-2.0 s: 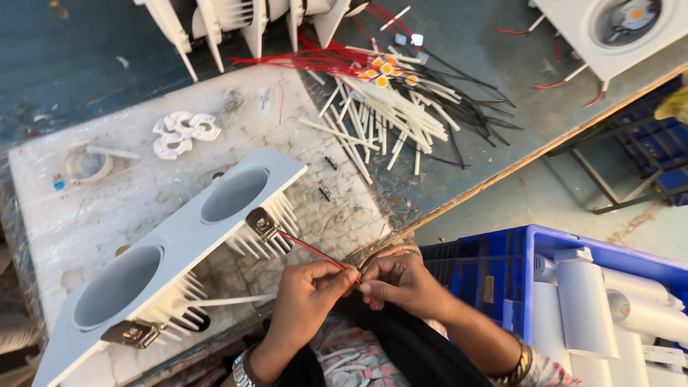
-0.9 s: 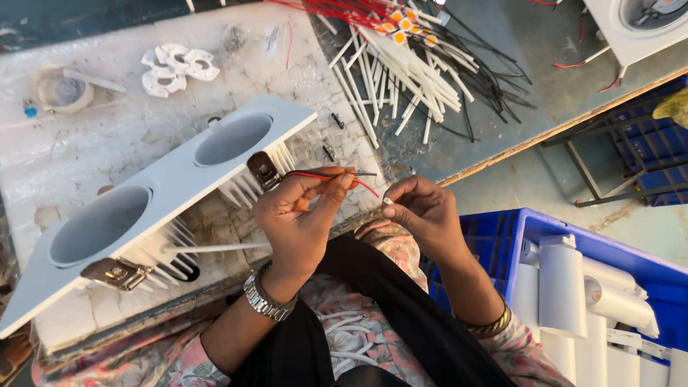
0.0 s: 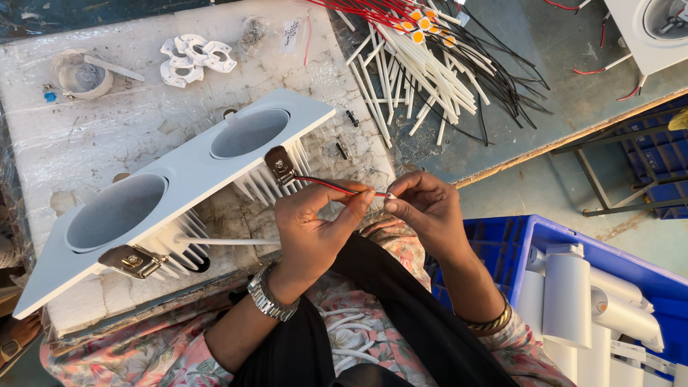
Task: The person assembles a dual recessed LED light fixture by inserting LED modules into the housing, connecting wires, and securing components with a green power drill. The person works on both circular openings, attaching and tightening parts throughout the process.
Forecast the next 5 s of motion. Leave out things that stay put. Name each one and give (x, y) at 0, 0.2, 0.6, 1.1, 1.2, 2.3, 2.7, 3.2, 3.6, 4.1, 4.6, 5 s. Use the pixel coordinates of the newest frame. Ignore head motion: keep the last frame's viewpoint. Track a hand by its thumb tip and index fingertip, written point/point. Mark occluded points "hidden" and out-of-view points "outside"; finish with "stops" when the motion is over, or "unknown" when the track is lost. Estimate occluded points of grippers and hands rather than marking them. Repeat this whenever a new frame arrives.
white dual recessed light fixture: (181, 188) (181, 188) (181, 188) (181, 188) (181, 188) (218, 187) (216, 179) (227, 176) (226, 171) (229, 168) (234, 170) (229, 175)
white wire sleeve: (391, 197) (392, 196) (395, 199) (466, 187) (463, 183) (365, 223) (365, 223) (376, 169) (392, 150) (431, 156) (422, 172) (437, 168)
left hand: (367, 194)/(363, 187) (367, 198)/(362, 190) (369, 201)/(365, 192) (348, 162)/(384, 148) (349, 162)/(383, 152) (219, 219)/(218, 170) (214, 218)/(216, 168) (232, 213)/(234, 163) (240, 209)/(236, 163) (239, 207)/(238, 162) (247, 208)/(244, 164) (249, 211)/(245, 167)
right hand: (389, 204)/(392, 196) (388, 204)/(393, 194) (391, 206)/(396, 196) (425, 188)/(424, 175) (414, 183)/(408, 169) (272, 207)/(318, 117) (336, 224)/(326, 158) (351, 167)/(350, 149) (356, 154)/(344, 144) (350, 151)/(340, 137) (340, 150)/(342, 142) (352, 157)/(352, 148)

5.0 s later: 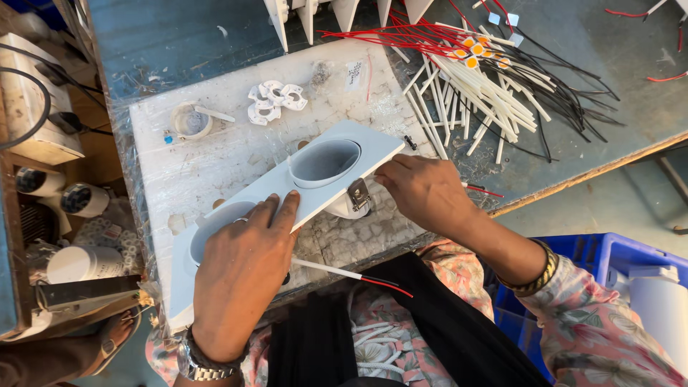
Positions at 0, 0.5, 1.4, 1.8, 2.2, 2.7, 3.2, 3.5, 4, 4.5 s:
white dual recessed light fixture: (278, 200) (282, 218) (279, 234) (283, 236) (278, 242) (263, 242) (268, 229) (260, 233) stops
white wire sleeve: (462, 184) (345, 186) (356, 219) (362, 218) (390, 233) (428, 253) (428, 252) (435, 249) (422, 255) (425, 250)
left hand: (294, 229)/(291, 193) (297, 268)/(296, 218) (316, 205)/(340, 197) (326, 220)/(335, 222) (348, 225)/(343, 229) (335, 209)/(331, 215) (339, 206)/(329, 215) (331, 212)/(319, 220) (329, 214)/(319, 221) (334, 217)/(323, 222)
right hand: (381, 180)/(381, 172) (389, 200)/(385, 191) (387, 246)/(387, 238) (391, 242)/(389, 238) (389, 243)/(385, 237) (432, 239)/(423, 251) (443, 260)/(446, 266) (461, 262)/(467, 268) (445, 271)/(448, 272) (453, 266)/(461, 267)

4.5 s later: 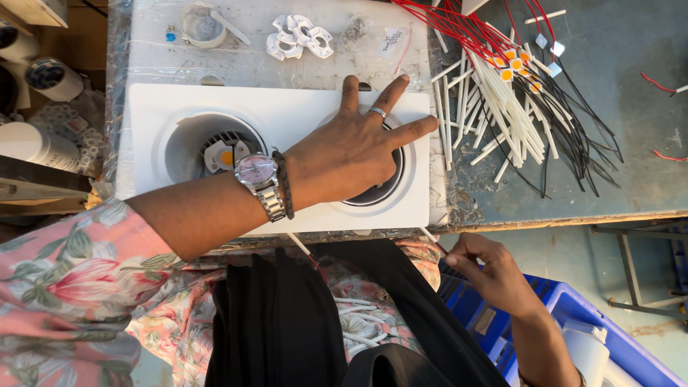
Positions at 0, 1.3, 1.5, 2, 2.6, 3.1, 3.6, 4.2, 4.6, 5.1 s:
white dual recessed light fixture: (285, 158) (279, 175) (272, 174) (270, 178) (280, 166) (285, 159) (280, 165) (297, 153) (258, 157) (257, 161)
white wire sleeve: (428, 234) (326, 269) stops
left hand: (367, 168)/(354, 170) (204, 231)/(211, 198) (196, 229)/(214, 195) (207, 223)/(210, 203) (218, 223)/(215, 191) (224, 221)/(221, 185) (245, 234)/(223, 190) (213, 215)/(224, 189) (328, 290)/(314, 196) (313, 226)/(315, 214)
right hand: (449, 257)/(456, 261) (246, 193)/(224, 183) (242, 192)/(233, 183) (242, 211)/(231, 168) (239, 223)/(243, 156) (247, 244)/(263, 175) (242, 279)/(251, 189) (393, 125)/(396, 79) (368, 149)/(363, 137) (357, 197)/(344, 193)

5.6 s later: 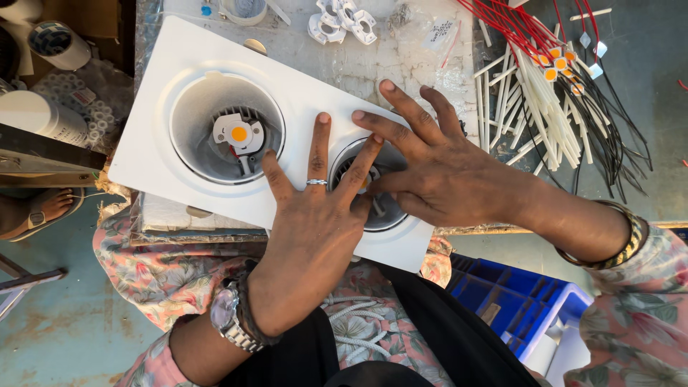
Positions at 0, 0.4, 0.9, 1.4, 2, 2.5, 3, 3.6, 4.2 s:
white dual recessed light fixture: (296, 151) (294, 150) (295, 156) (290, 154) (292, 150) (289, 148) (283, 163) (305, 144) (305, 144)
small black cable clamp: (464, 122) (464, 122) (464, 122) (464, 122) (464, 122) (464, 122) (464, 122) (465, 147) (396, 201)
left hand: (347, 221)/(350, 211) (349, 221)/(353, 202) (347, 226)/(349, 210) (387, 272)/(357, 185) (355, 239)/(351, 231) (349, 244)/(351, 232) (386, 274)/(353, 215) (383, 192)/(388, 155) (384, 203)/(386, 191)
right hand: (396, 204)/(380, 196) (397, 203)/(381, 193) (398, 189)/(370, 162) (385, 210)/(379, 182) (387, 214)/(385, 202) (397, 216)/(384, 206) (501, 122)/(504, 112) (473, 156)/(480, 143) (413, 208)/(407, 197)

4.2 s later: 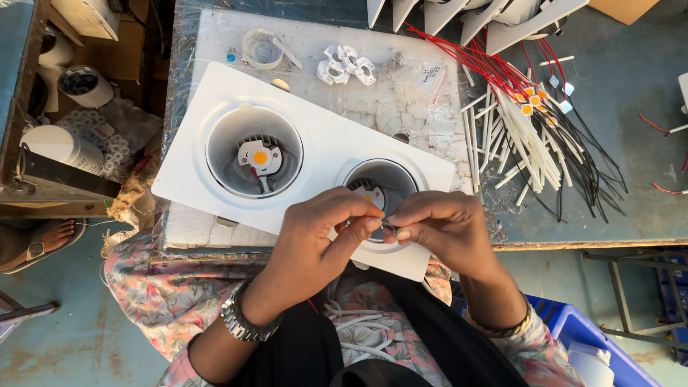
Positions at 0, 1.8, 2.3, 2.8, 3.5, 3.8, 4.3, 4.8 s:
white dual recessed light fixture: (310, 174) (298, 184) (307, 184) (296, 168) stops
green power drill: hidden hidden hidden hidden (516, 113) (511, 112) (505, 118) (514, 156)
left hand: (376, 224)/(377, 214) (357, 225)/(353, 241) (362, 224)/(361, 230) (355, 211)/(351, 225) (360, 207)/(358, 218) (361, 203)/(361, 216) (362, 202)/(361, 216) (369, 201)/(361, 213)
right hand: (402, 232)/(396, 222) (482, 133)/(506, 80) unknown

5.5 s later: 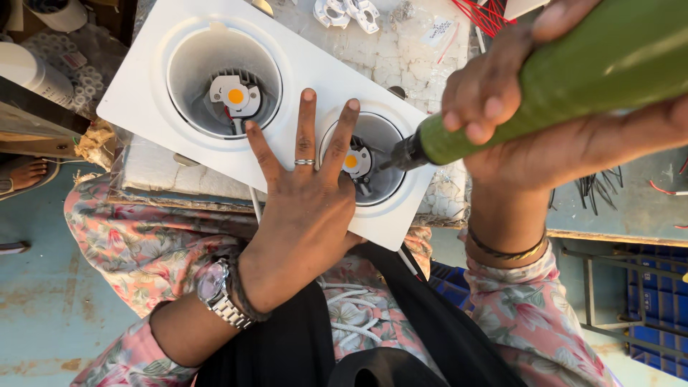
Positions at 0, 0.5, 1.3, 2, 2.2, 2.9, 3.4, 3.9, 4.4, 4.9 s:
white dual recessed light fixture: (285, 116) (282, 113) (283, 114) (286, 115) (285, 115) (287, 118) (289, 116) (290, 113) (292, 114) (300, 128)
green power drill: (564, 75) (551, 106) (554, 111) (547, 130) (550, 139) (553, 175) (563, 132) (553, 144) (561, 156) hidden
left hand: (349, 232)/(327, 214) (342, 203)/(328, 214) (349, 212)/(333, 213) (342, 210)/(332, 215) (340, 210)/(329, 218) (345, 213)/(335, 213) (345, 208)/(335, 220) (345, 209)/(338, 214) (349, 212)/(340, 217) (215, 76)/(187, 3)
right hand: outside/(538, 53) outside/(515, 92) outside/(514, 98) (623, 213)/(487, 102) (608, 227)/(475, 108) (567, 268)/(445, 146) outside/(520, 110) (662, 220)/(497, 129) (624, 218)/(484, 119) (462, 125)/(465, 112)

